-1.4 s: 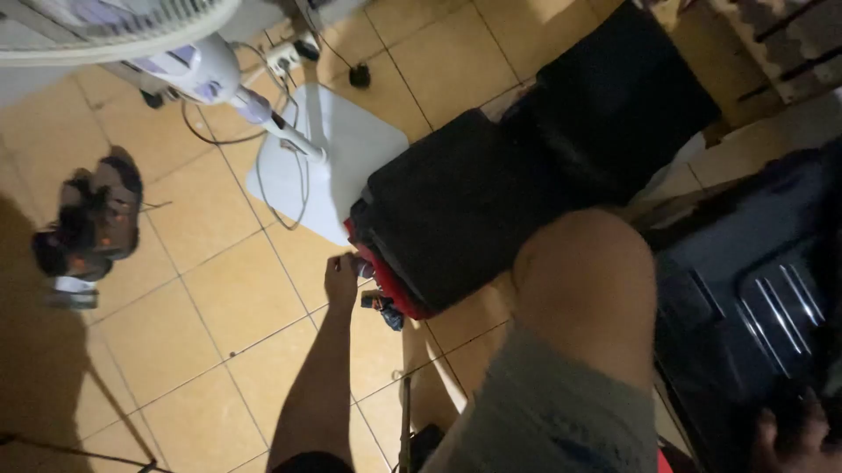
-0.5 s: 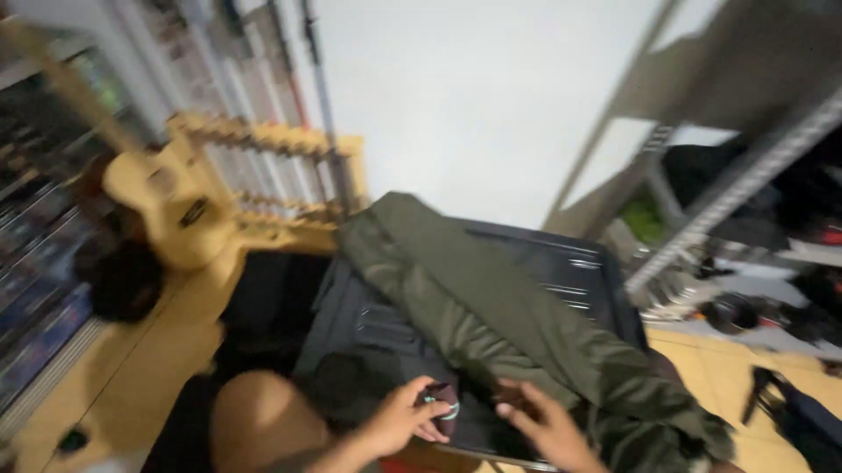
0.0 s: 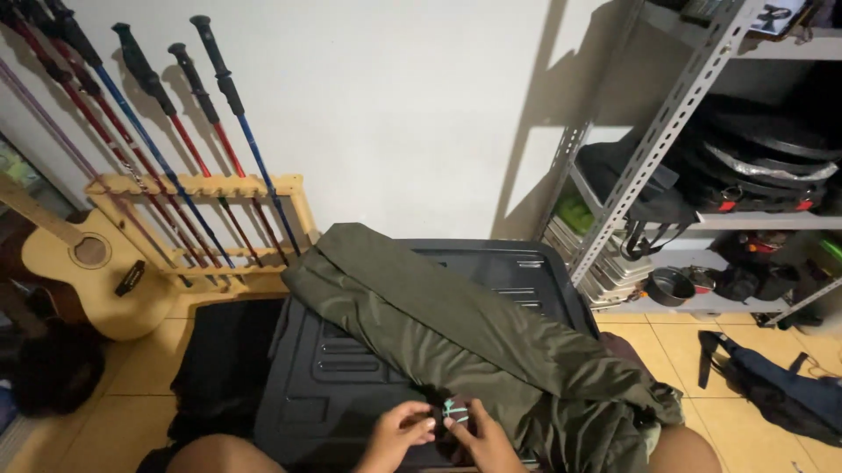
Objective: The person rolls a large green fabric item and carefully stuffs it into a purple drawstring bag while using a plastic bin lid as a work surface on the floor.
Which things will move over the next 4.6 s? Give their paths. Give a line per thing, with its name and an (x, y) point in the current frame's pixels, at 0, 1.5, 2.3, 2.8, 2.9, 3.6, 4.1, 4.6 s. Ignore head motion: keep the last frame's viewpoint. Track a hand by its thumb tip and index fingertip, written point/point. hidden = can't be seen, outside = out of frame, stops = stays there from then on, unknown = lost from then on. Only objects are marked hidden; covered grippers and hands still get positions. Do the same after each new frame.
purple drawstring bag: (455, 415) (443, 407) stops
right hand: (447, 418)/(456, 418) (440, 408)/(446, 415) (443, 411)/(440, 398) (437, 426)/(436, 400) (438, 427)/(436, 402) (442, 418)/(438, 396) (442, 418)/(438, 400) (438, 423)/(436, 409)

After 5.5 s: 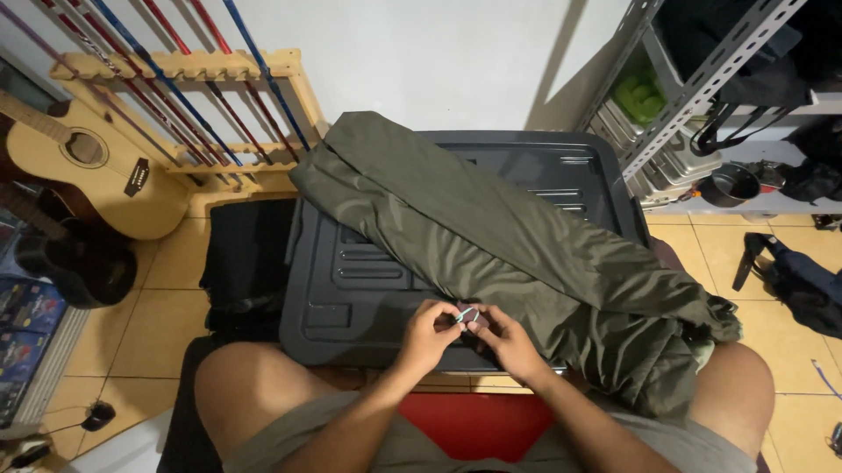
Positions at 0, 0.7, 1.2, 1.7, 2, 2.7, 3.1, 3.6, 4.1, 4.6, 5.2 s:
purple drawstring bag: (474, 318) (481, 310) (484, 311) (427, 331) (428, 323) (440, 302) (455, 314) (448, 312) (458, 324) (482, 315) (442, 291)
left hand: (462, 327)/(458, 315) (455, 319)/(453, 307) (397, 285)/(394, 279) (416, 300)/(415, 289) (437, 322)/(421, 292) (446, 306)/(437, 296) (458, 324)/(457, 298) (455, 322)/(454, 305) (443, 319)/(435, 297) (448, 329)/(455, 317) (359, 285)/(345, 269)
right hand: (469, 324)/(466, 307) (488, 308)/(481, 308) (488, 310)/(484, 305) (485, 321)/(482, 302) (473, 331)/(470, 309) (477, 322)/(472, 336) (528, 289)/(530, 312) (507, 311)/(512, 279) (506, 317)/(502, 330) (543, 296)/(534, 292) (533, 300)/(518, 294)

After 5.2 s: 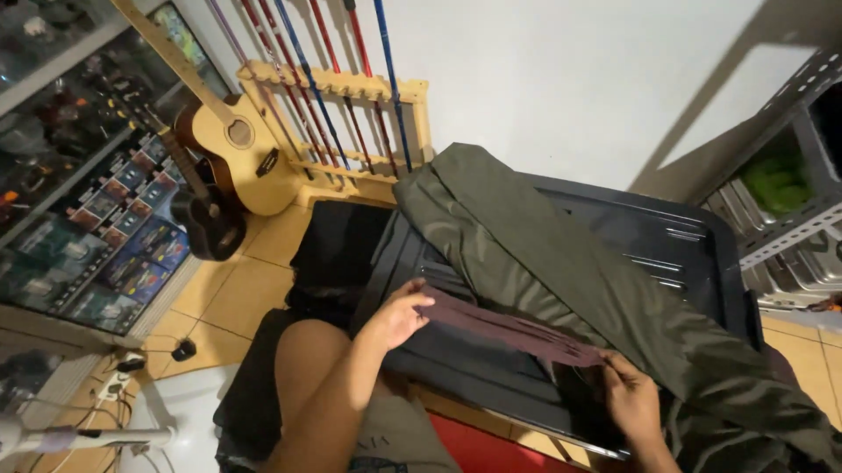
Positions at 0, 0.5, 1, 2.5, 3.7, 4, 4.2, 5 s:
purple drawstring bag: (510, 330) (533, 330) (483, 336) (440, 281) (443, 313) (411, 266) (414, 261) (434, 329)
left hand: (433, 302)/(423, 283) (435, 306)/(448, 297) (429, 298)/(427, 299) (492, 347)/(497, 334) (516, 373)/(524, 364) (449, 301)/(453, 296) (440, 301)/(432, 289) (508, 361)/(510, 348)
right hand: (606, 367)/(589, 356) (648, 362)/(641, 342) (546, 381)/(549, 361) (539, 379)/(551, 359) (524, 379)/(531, 374) (552, 369)/(559, 365) (602, 357)/(608, 358) (538, 373)/(540, 373)

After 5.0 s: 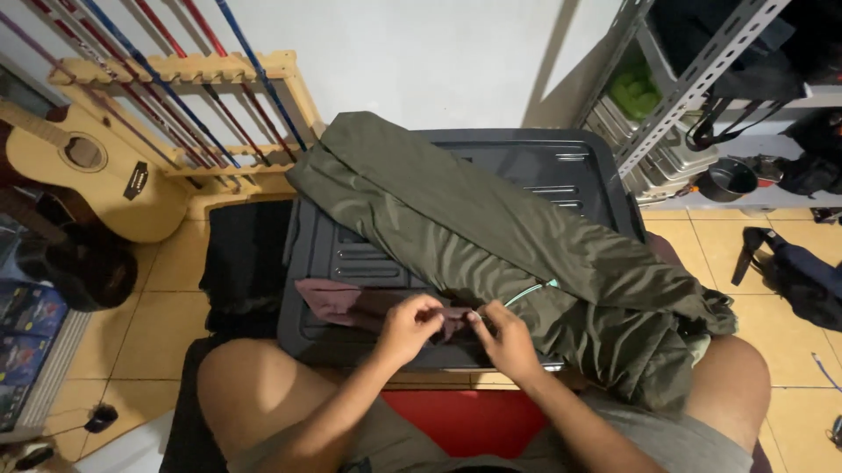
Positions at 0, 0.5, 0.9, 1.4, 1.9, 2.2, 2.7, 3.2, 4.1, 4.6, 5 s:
purple drawstring bag: (364, 309) (365, 309) (368, 312) (452, 290) (427, 297) (411, 328) (366, 213) (384, 288) (398, 297) (408, 284) (400, 296)
left hand: (443, 317)/(443, 304) (448, 323)/(442, 318) (420, 314)/(429, 325) (397, 301)/(415, 278) (374, 299)/(386, 261) (385, 312)/(422, 286) (295, 249)/(304, 201) (378, 340)/(401, 289) (330, 265)/(340, 253) (316, 283)/(310, 249) (314, 267)/(314, 258)
right hand: (472, 320)/(474, 319) (456, 332)/(457, 306) (486, 318)/(478, 321) (520, 284)/(523, 270) (488, 305)/(506, 297) (454, 299)/(442, 290) (451, 242)/(424, 207) (441, 309)/(445, 284) (431, 326)/(428, 311) (537, 275)/(529, 261) (463, 316)/(476, 276)

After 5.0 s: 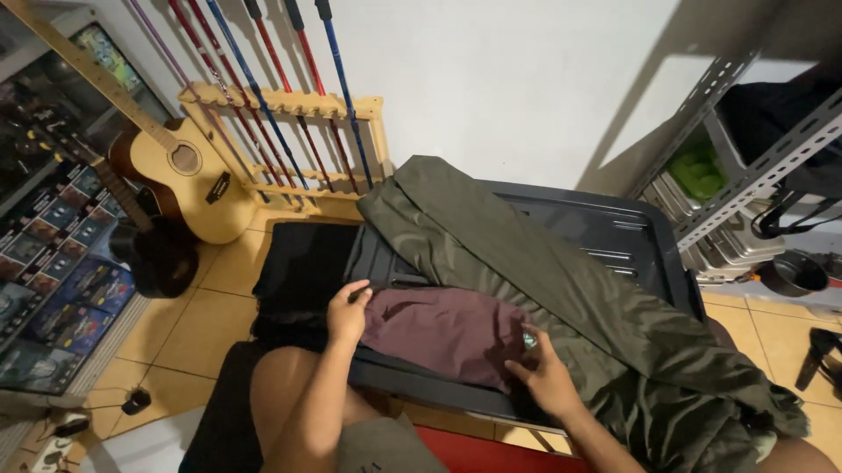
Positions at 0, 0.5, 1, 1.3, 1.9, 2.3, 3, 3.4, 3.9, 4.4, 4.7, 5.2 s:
purple drawstring bag: (445, 334) (449, 323) (478, 325) (486, 332) (463, 343) (468, 347) (475, 363) (469, 362) (401, 321) (392, 309) (398, 315) (398, 315)
left hand: (367, 292)/(368, 283) (338, 276)/(342, 265) (402, 313)/(406, 284) (406, 297)/(402, 291) (395, 321)/(402, 302) (409, 328)/(414, 327) (407, 297)/(414, 259) (405, 300)/(386, 292) (352, 255)/(338, 224) (418, 333)/(410, 292) (494, 303)/(480, 266) (485, 278)/(473, 234)
right hand: (506, 364)/(523, 326) (555, 329)/(546, 320) (525, 351)/(559, 286) (553, 353)/(543, 338) (523, 384)/(526, 342) (527, 397)/(527, 359) (590, 347)/(584, 318) (553, 383)/(566, 354) (483, 369)/(481, 344) (633, 368)/(631, 340) (717, 363)/(732, 340) (697, 383)/(708, 361)

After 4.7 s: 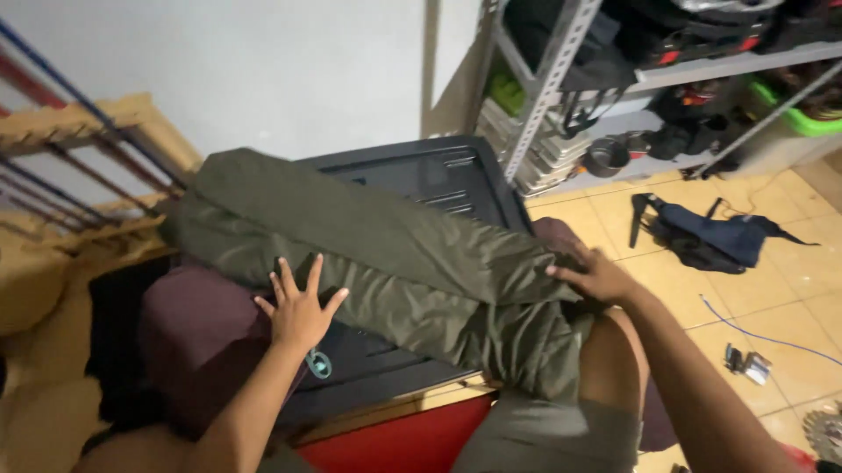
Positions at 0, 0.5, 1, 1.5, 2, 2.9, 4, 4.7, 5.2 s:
large olive green fabric: (401, 269) (392, 259) (389, 265) (391, 263) (366, 268) (366, 270) (368, 263) (385, 255) (375, 244)
left hand: (342, 292)/(318, 258) (331, 267)/(302, 225) (568, 385)/(544, 300) (518, 329)/(510, 300) (469, 330)/(469, 306) (468, 358)/(438, 321) (421, 378)/(395, 322) (377, 316)/(367, 266) (396, 395)/(367, 344)
right hand: (541, 270)/(551, 243) (534, 292)/(543, 265) (559, 283)/(568, 274) (566, 253)/(557, 234) (483, 317)/(482, 295) (474, 303)/(468, 275) (468, 355)/(435, 299) (445, 377)/(412, 327) (416, 340)/(412, 308)

